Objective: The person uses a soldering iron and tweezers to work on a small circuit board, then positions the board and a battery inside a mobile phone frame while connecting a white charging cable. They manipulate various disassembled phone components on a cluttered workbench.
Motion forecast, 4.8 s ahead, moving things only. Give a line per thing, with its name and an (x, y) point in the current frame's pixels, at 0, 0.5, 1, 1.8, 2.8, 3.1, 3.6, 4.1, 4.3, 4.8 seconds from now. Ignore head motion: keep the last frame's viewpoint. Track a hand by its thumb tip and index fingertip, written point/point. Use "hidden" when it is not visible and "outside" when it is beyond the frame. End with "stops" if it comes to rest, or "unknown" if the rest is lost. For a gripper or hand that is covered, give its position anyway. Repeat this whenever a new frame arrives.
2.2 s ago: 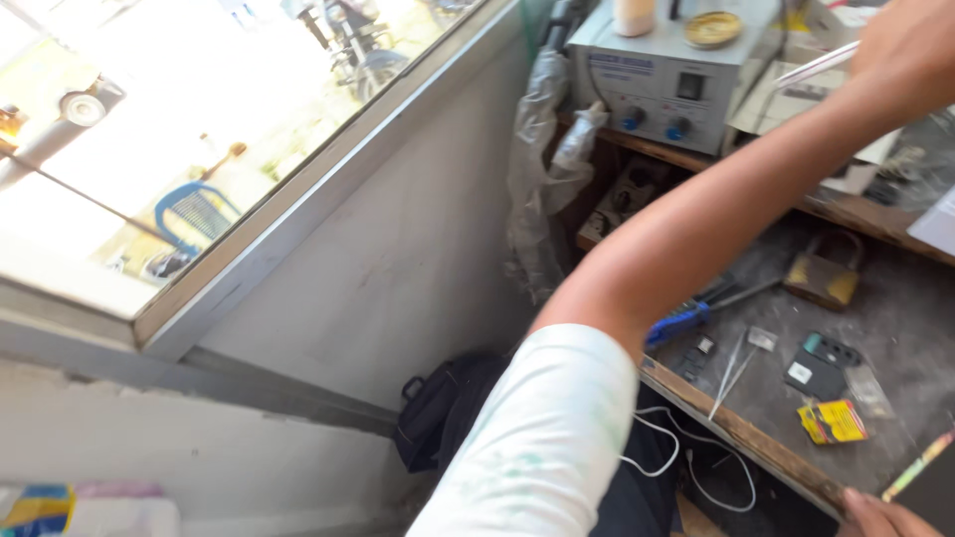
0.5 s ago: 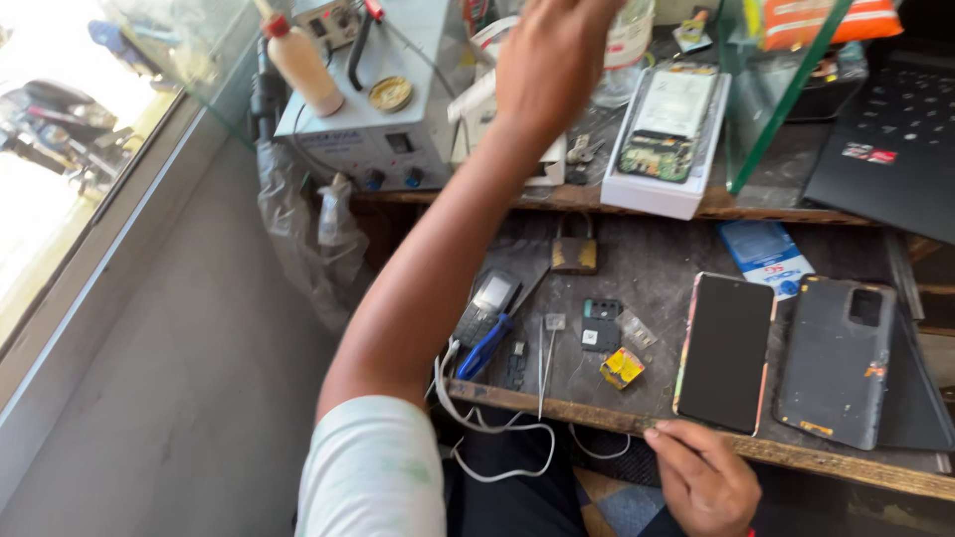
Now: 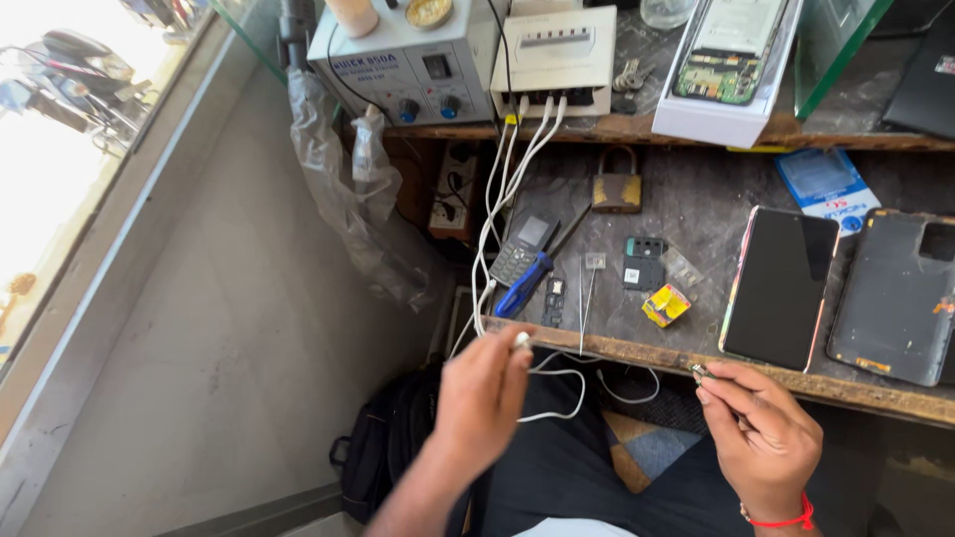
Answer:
white and maroon toothbrush: (518, 346) (622, 386) (626, 379) (628, 380) (621, 373) (618, 363) (614, 366) (603, 368) (616, 363) (628, 368)
left hand: (531, 345)/(530, 331) (624, 393)/(628, 377) (674, 393)/(701, 362) (681, 389)/(705, 360) (681, 389)/(700, 360) (685, 386)/(699, 364) (682, 399)/(691, 384) (688, 405)/(698, 384) (685, 390)/(692, 371) (684, 386)/(705, 359)
right hand: (705, 388)/(711, 376) (696, 394)/(702, 382) (696, 394)/(708, 383) (704, 399)/(715, 388) (703, 400)/(717, 393) (700, 400)/(715, 395) (686, 396)/(694, 394) (677, 374)/(687, 374) (703, 392)/(713, 389) (701, 391)/(715, 386)

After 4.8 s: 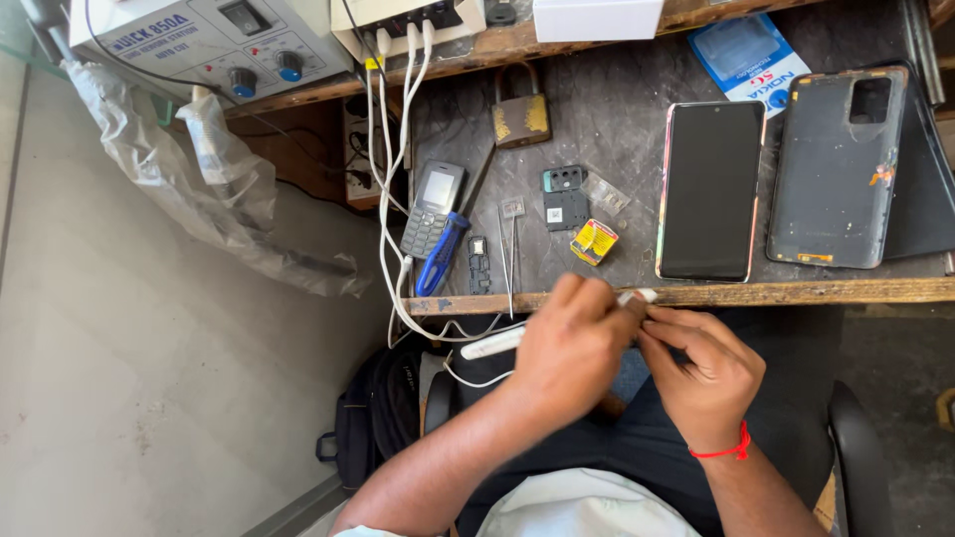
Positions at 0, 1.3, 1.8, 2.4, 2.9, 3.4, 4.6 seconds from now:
white and maroon toothbrush: (557, 324) (626, 323) (610, 324) (613, 320) (619, 318) (630, 325) (492, 288)
left hand: (618, 330)/(635, 297) (608, 347)/(633, 306) (625, 343)/(651, 305) (617, 361)/(646, 299) (616, 347)/(648, 296) (620, 364)/(656, 298) (485, 315)/(528, 254)
right hand: (641, 327)/(652, 320) (678, 315)/(682, 300) (669, 321)/(683, 301) (668, 318)/(679, 309) (668, 321)/(676, 311) (670, 320)/(702, 284) (667, 320)/(689, 305)

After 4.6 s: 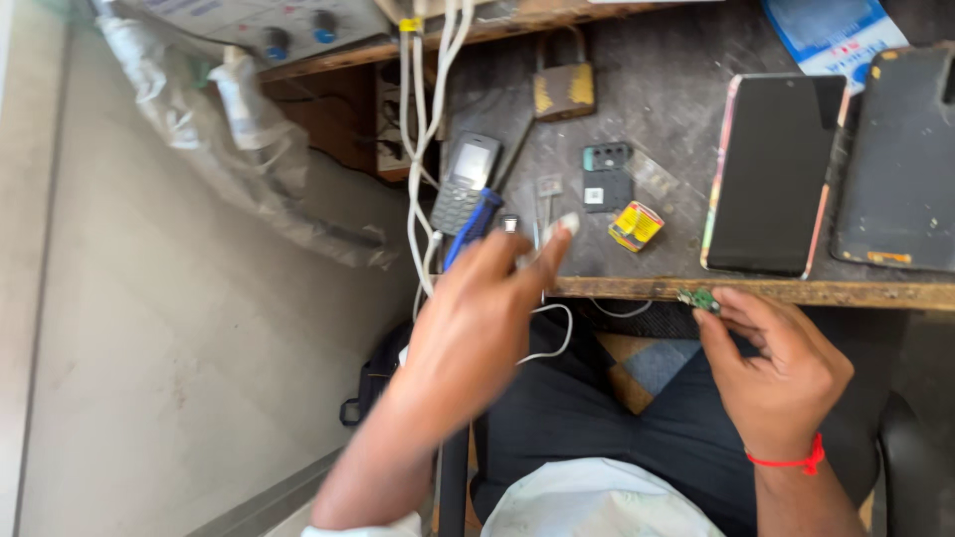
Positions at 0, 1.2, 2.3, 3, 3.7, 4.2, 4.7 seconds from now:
white and maroon toothbrush: (525, 261) (510, 52) (490, 120) stops
small green circuit board: (698, 300) (676, 400) (659, 415) (675, 341) (667, 326) stops
left hand: (513, 292)/(562, 230) (514, 103)/(517, 90) (635, 421)/(630, 398) (466, 297)/(453, 276) outside outside outside
right hand: (701, 308)/(727, 293) (687, 402)/(723, 392) (684, 425)/(693, 397) (679, 356)/(695, 326) (671, 344)/(681, 311) stops

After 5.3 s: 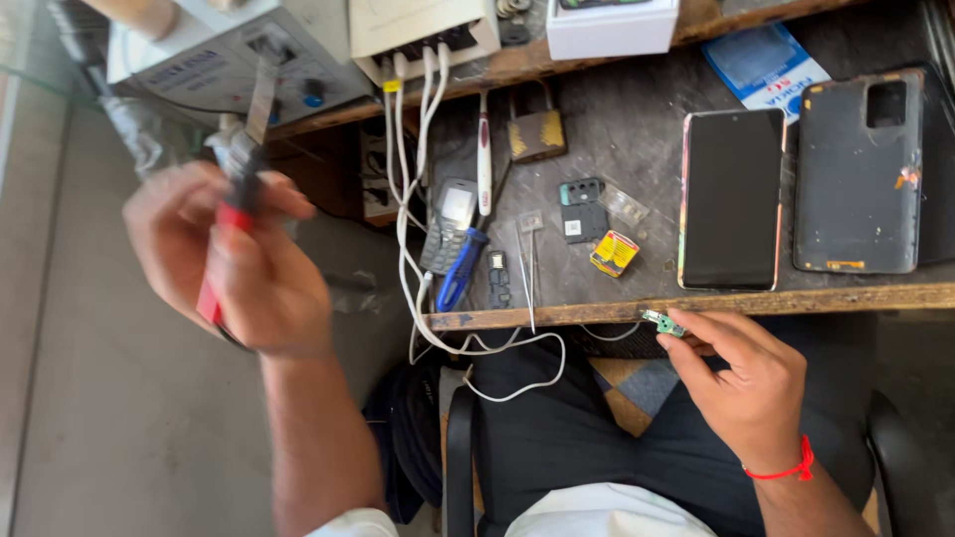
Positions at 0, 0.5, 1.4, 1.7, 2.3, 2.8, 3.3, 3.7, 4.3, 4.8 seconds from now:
red-handled soldering iron: (239, 201) (566, 391) (589, 363) stops
left hand: (229, 230)/(216, 190) (581, 393)/(562, 375) (602, 364)/(588, 351) stops

